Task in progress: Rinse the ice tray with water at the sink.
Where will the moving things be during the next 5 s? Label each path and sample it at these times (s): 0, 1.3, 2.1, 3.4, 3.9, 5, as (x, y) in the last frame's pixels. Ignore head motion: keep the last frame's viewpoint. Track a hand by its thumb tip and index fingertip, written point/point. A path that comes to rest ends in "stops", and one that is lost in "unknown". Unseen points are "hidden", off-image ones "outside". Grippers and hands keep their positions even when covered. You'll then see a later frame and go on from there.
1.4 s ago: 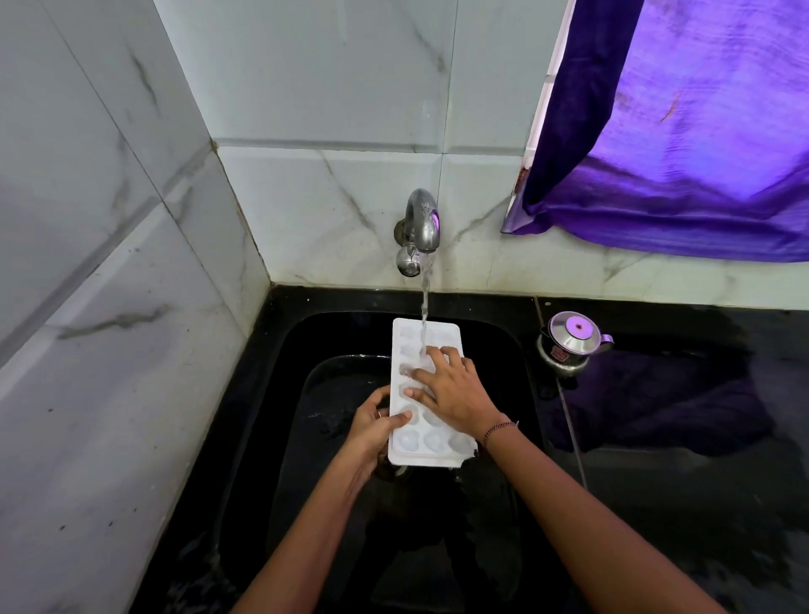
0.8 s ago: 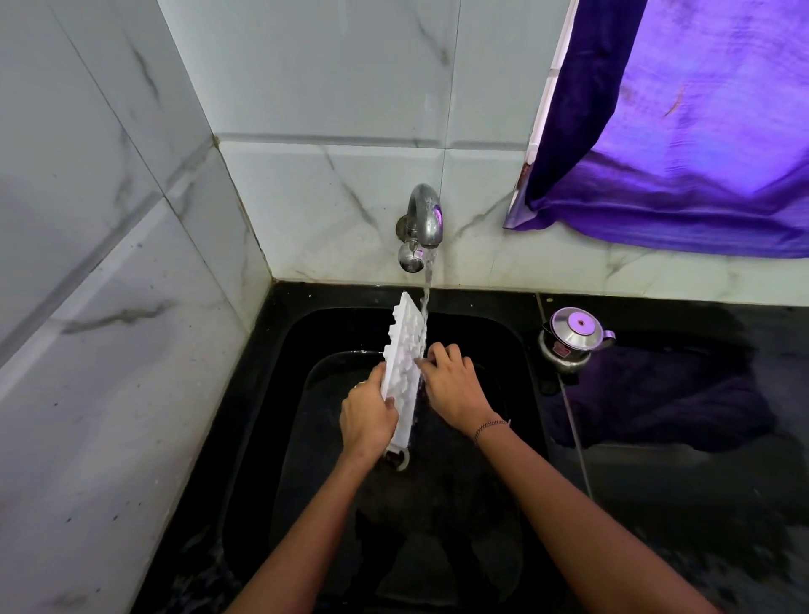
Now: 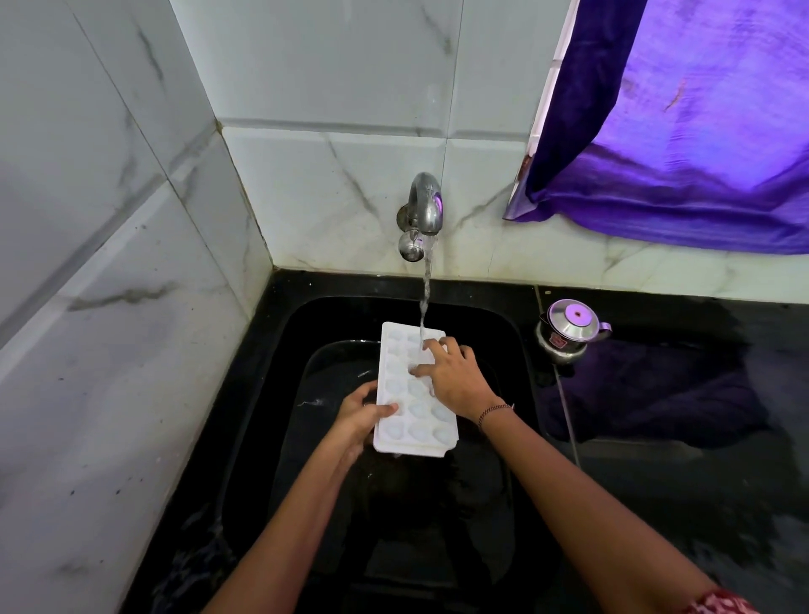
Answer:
white ice tray: (415, 389) (408, 370) (412, 380) (425, 391) stops
left hand: (399, 410)/(389, 388) (392, 395)/(381, 371) (394, 407)/(384, 380) (406, 416)/(400, 388) stops
right hand: (432, 375)/(411, 363) (442, 357)/(424, 349) (452, 350)/(433, 334) (427, 351)/(427, 349) (426, 358)/(428, 350) (409, 354)/(415, 346)

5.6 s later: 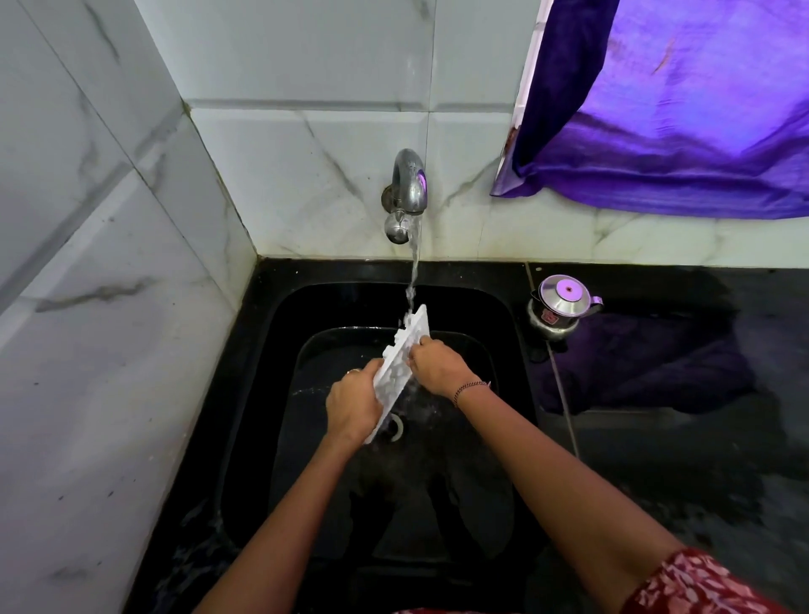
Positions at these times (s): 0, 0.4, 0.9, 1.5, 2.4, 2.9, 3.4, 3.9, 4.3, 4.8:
white ice tray: (397, 372) (400, 402) (423, 406) (420, 394) (411, 396) (408, 399) (398, 390) (408, 395) (421, 401) (424, 378)
left hand: (371, 388)/(383, 357) (382, 420)/(379, 392) (401, 433)/(395, 400) (402, 426)/(393, 390) (394, 431)/(383, 394) (390, 432)/(379, 396) (382, 428)/(371, 392) (393, 431)/(382, 394) (407, 435)/(397, 397) (402, 402)/(398, 374)
right hand: (413, 358)/(413, 355) (423, 352)/(415, 346) (415, 353)/(407, 342) (400, 347)/(400, 327) (407, 344)/(410, 328) (410, 339)/(420, 322) (417, 339)/(417, 325) (424, 348)/(424, 333) (371, 367)/(387, 330) (393, 351)/(395, 314)

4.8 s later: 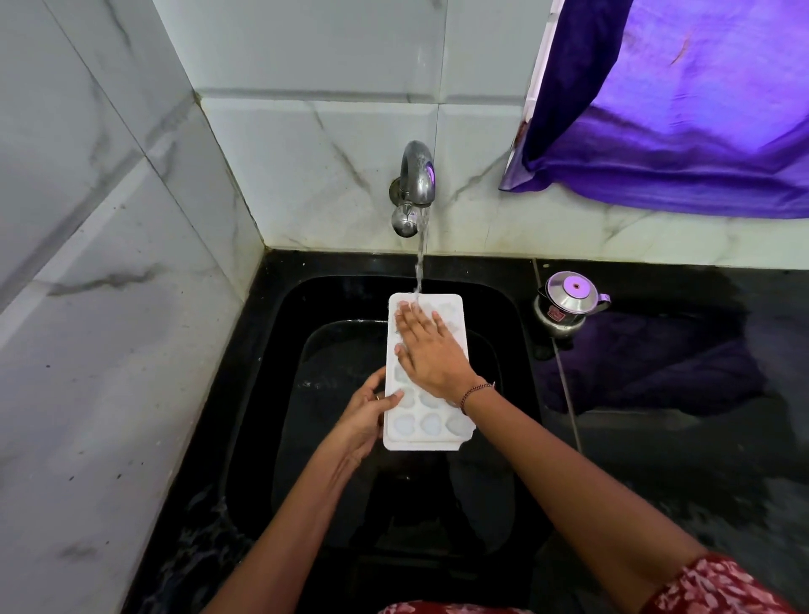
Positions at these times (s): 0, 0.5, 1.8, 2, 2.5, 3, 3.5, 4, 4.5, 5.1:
white ice tray: (427, 371) (411, 315) (409, 342) (410, 359) (411, 364) (403, 343) (399, 331) (414, 307) (396, 321) (388, 308)
left hand: (405, 394)/(402, 367) (394, 344)/(389, 322) (399, 329)/(404, 329) (403, 317)/(411, 318) (406, 312)/(410, 312) (350, 377)/(359, 377) (357, 365)/(355, 351) (366, 350)/(362, 336) (359, 361)/(352, 349) (357, 364)/(352, 353)
right hand: (397, 343)/(400, 306) (406, 400)/(406, 351) (414, 365)/(414, 327) (413, 347)/(427, 323) (410, 326)/(423, 312) (416, 297)/(422, 287) (427, 285)/(452, 252) (381, 380)/(365, 344) (441, 301)/(450, 261) (393, 413)/(381, 372)

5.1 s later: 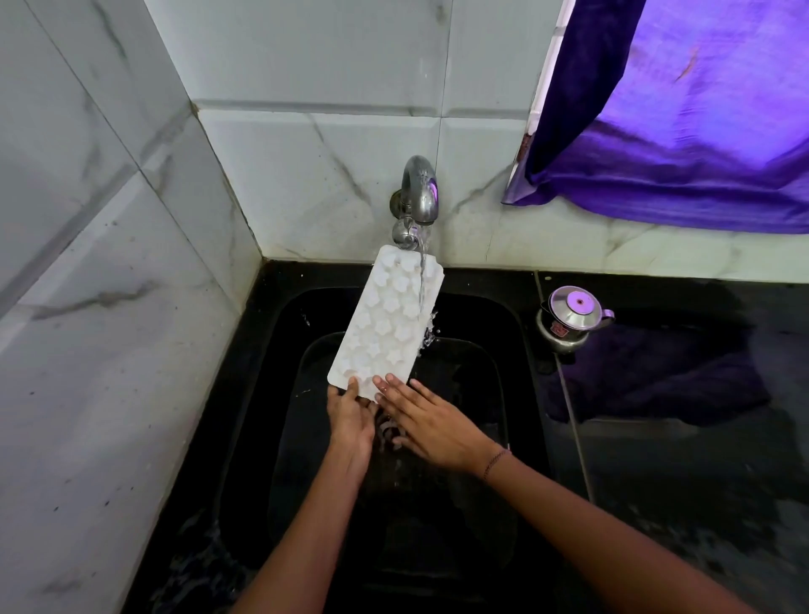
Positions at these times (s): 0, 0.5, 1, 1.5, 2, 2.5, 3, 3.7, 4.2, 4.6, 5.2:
white ice tray: (388, 323) (389, 344) (428, 343) (398, 341) (425, 350) (423, 334) (430, 329) (436, 335) (397, 328) (391, 327) (369, 344)
left hand: (356, 380)/(351, 369) (352, 394)/(348, 382) (374, 373)/(371, 358) (348, 372)/(345, 356) (357, 361)/(369, 360) (343, 333)/(366, 333) (354, 336)/(368, 330) (364, 346)/(375, 335) (324, 341)/(339, 332) (318, 350)/(332, 340) (306, 361)/(320, 353)
right hand: (393, 433)/(381, 390) (439, 332)/(442, 302) (372, 367)/(368, 324) (431, 311)/(468, 275) (487, 301)/(476, 328) (486, 326)/(494, 308) (426, 323)/(460, 288) (429, 323)/(457, 287) (391, 398)/(385, 353) (410, 329)/(431, 294) (420, 333)/(421, 300)

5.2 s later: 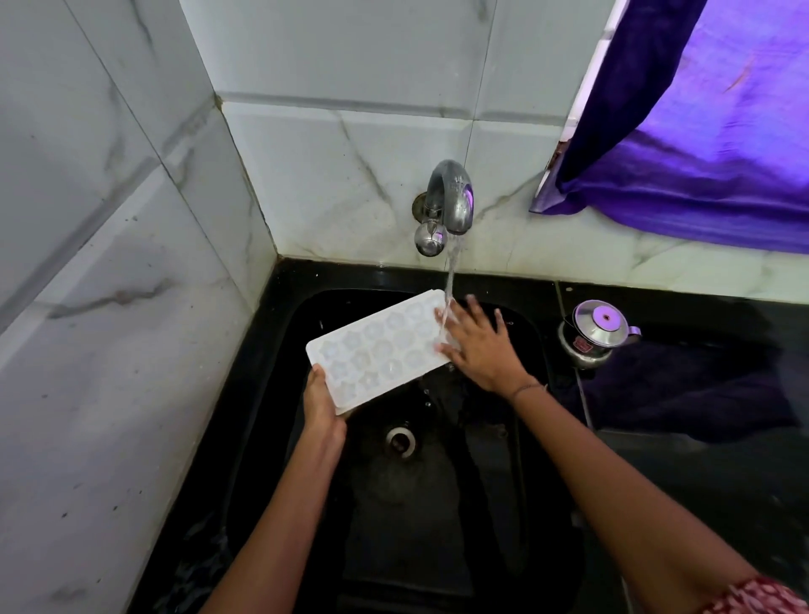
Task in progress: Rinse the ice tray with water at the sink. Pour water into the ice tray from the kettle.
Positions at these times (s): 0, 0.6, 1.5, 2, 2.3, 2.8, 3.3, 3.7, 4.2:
white ice tray: (386, 349) (408, 360) (419, 355) (421, 353) (417, 354) (435, 384) (542, 419) (612, 421) (636, 431)
left hand: (320, 365)/(335, 357) (333, 366)/(349, 360) (354, 360)/(344, 359) (345, 365)/(335, 357) (333, 363)/(329, 349) (349, 376)/(349, 371) (459, 414)/(465, 414) (536, 433)/(536, 419) (547, 431)/(542, 417)
right hand: (439, 342)/(440, 307) (422, 229)/(432, 245) (490, 360)/(497, 359) (495, 375)/(504, 367) (498, 371)/(504, 364) (522, 394)/(518, 389) (643, 433)/(626, 423) (703, 438)/(694, 426) (735, 433)/(725, 424)

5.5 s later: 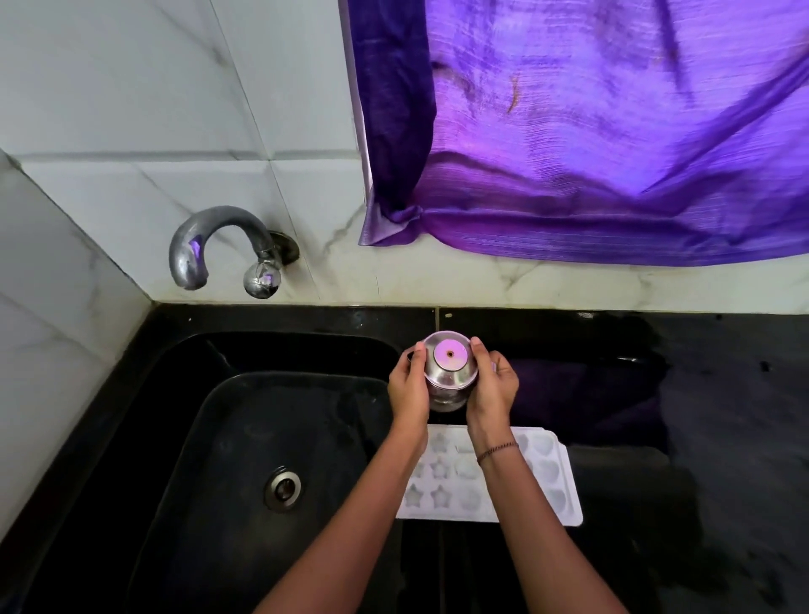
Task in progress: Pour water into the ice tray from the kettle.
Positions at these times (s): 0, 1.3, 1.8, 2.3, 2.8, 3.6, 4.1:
small steel kettle: (449, 368) (485, 435) (476, 437) (466, 431) (463, 431) (473, 427) (499, 434)
left hand: (422, 346)/(432, 348) (388, 435)/(389, 421) (391, 467)/(389, 462) stops
right hand: (470, 343)/(485, 368) (515, 398)/(537, 438) (500, 401)/(523, 442) (488, 391)/(512, 431) (483, 391)/(504, 428) (499, 387)/(518, 428) (527, 396)/(548, 437)

